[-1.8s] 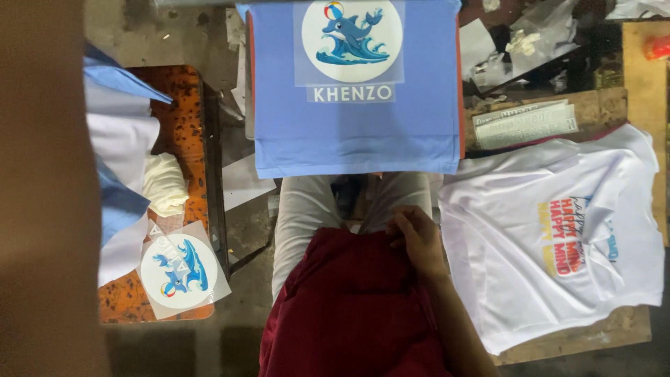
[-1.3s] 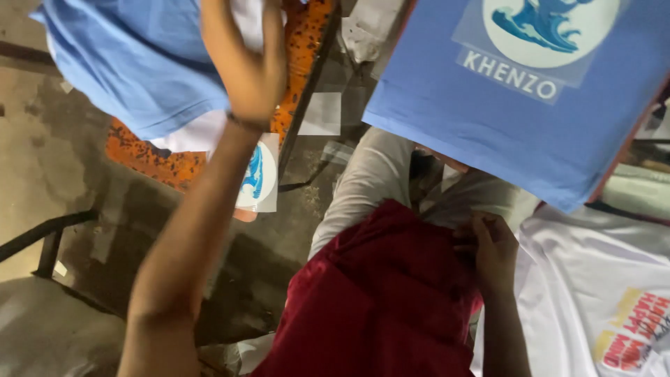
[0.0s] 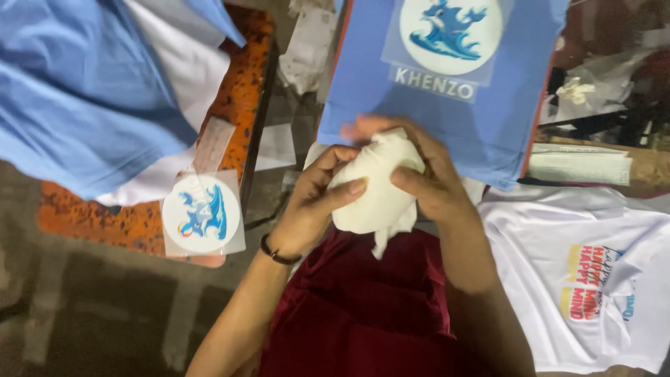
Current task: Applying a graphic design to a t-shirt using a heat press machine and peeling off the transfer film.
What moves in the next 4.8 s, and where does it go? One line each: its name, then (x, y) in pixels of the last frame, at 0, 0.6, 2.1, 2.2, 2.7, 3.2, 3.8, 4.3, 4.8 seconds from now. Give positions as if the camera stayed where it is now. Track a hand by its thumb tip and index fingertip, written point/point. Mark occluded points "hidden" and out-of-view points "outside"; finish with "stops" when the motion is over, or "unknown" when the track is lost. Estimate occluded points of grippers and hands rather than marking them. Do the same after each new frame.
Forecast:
white bundled cloth: (377, 188) (471, 160) (439, 27) (428, 31) (411, 32) (406, 21) (401, 10) (411, 14) (428, 7)
left hand: (357, 184)/(361, 157) (431, 165)/(415, 114) (358, 204)/(330, 162) stops
right hand: (379, 176)/(370, 117) (473, 150)/(479, 120) (440, 34)/(435, 18) (422, 48)/(420, 23) (427, 57)/(409, 20) unknown

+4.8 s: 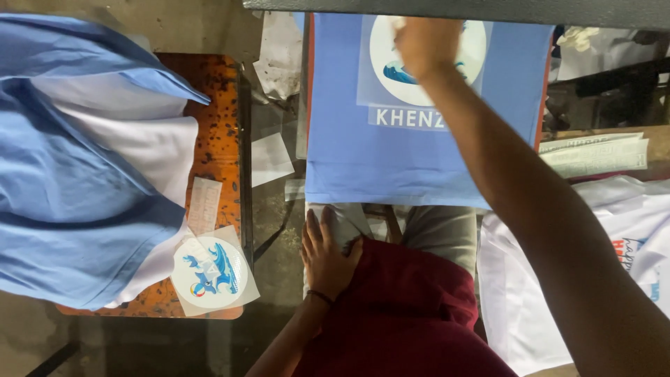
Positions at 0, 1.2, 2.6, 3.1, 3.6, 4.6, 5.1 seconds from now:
white bundled cloth: (403, 31) hidden (474, 74) (472, 77) (450, 85) hidden hidden
left hand: (362, 243)/(324, 208) (359, 241)/(323, 208) (359, 243)/(325, 208) (373, 240)/(347, 202) (369, 234)/(340, 198) (366, 236)/(332, 200) (364, 236)/(333, 201)

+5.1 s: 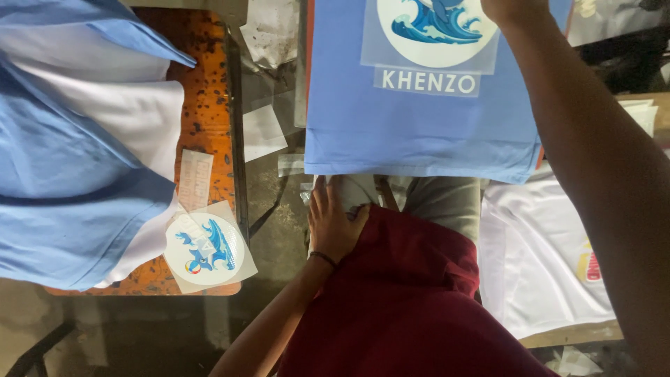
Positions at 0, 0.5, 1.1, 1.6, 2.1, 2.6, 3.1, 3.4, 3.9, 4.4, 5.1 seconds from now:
white bundled cloth: hidden (490, 15) (412, 75) (436, 49) (460, 25) (468, 76) (458, 79) (393, 88) (386, 92) (460, 96) (436, 99)

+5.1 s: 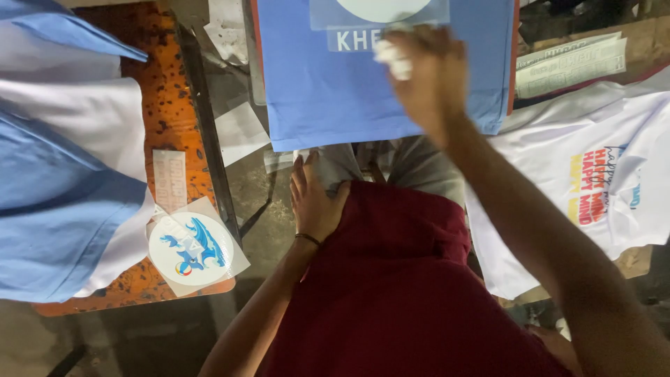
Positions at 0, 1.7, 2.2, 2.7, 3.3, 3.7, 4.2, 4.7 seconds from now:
white bundled cloth: (396, 58) (406, 36) hidden hidden (335, 63) (312, 199) (148, 127) (142, 132)
left hand: (348, 184)/(313, 152) (350, 181)/(317, 150) (351, 183)/(316, 153) (350, 183)/(316, 152) (348, 182)/(313, 151) (316, 209)/(305, 185) (196, 133)/(143, 130) (212, 110)/(177, 94)
right hand: (390, 56)/(384, 33) (410, 33)/(415, 18) unknown

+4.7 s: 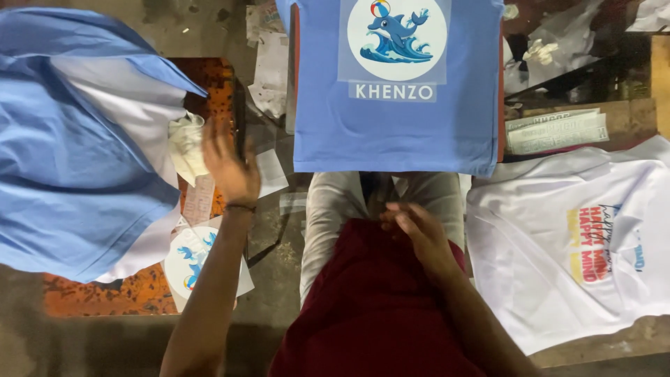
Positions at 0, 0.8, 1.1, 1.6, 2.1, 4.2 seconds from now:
large clear transfer film for dolphin logo: (394, 34) (394, 34) (370, 17) (377, 19) (370, 20) hidden
left hand: (248, 134)/(224, 117) (325, 76)/(319, 58) (328, 72)/(326, 52) (329, 73)/(327, 53) (325, 79)/(327, 53) (337, 84)/(329, 53)
right hand: (398, 215)/(388, 204) (343, 81)/(347, 68) (350, 64)/(353, 69) (410, 22)/(409, 28) (359, 64)/(362, 61) (561, 72)/(590, 62)

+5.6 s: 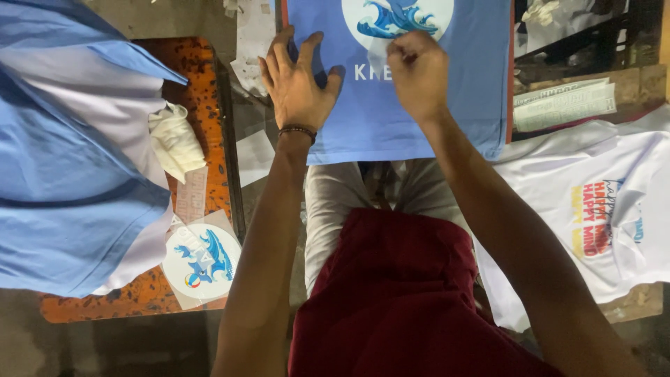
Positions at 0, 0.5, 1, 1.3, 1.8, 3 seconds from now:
narrow clear transfer film for name lettering: (389, 63) (413, 59) (435, 70) (435, 70) (419, 77) (595, 37)
left hand: (339, 72)/(322, 36) (345, 64)/(322, 35) (344, 62)/(323, 35) (344, 62)/(324, 36) (362, 63)/(324, 34) (350, 56)/(323, 33)
right hand: (392, 54)/(388, 57) (434, 33)/(430, 38) (515, 28)/(504, 31) (533, 33)/(525, 39) (373, 78)/(385, 64) (599, 34)/(601, 52)

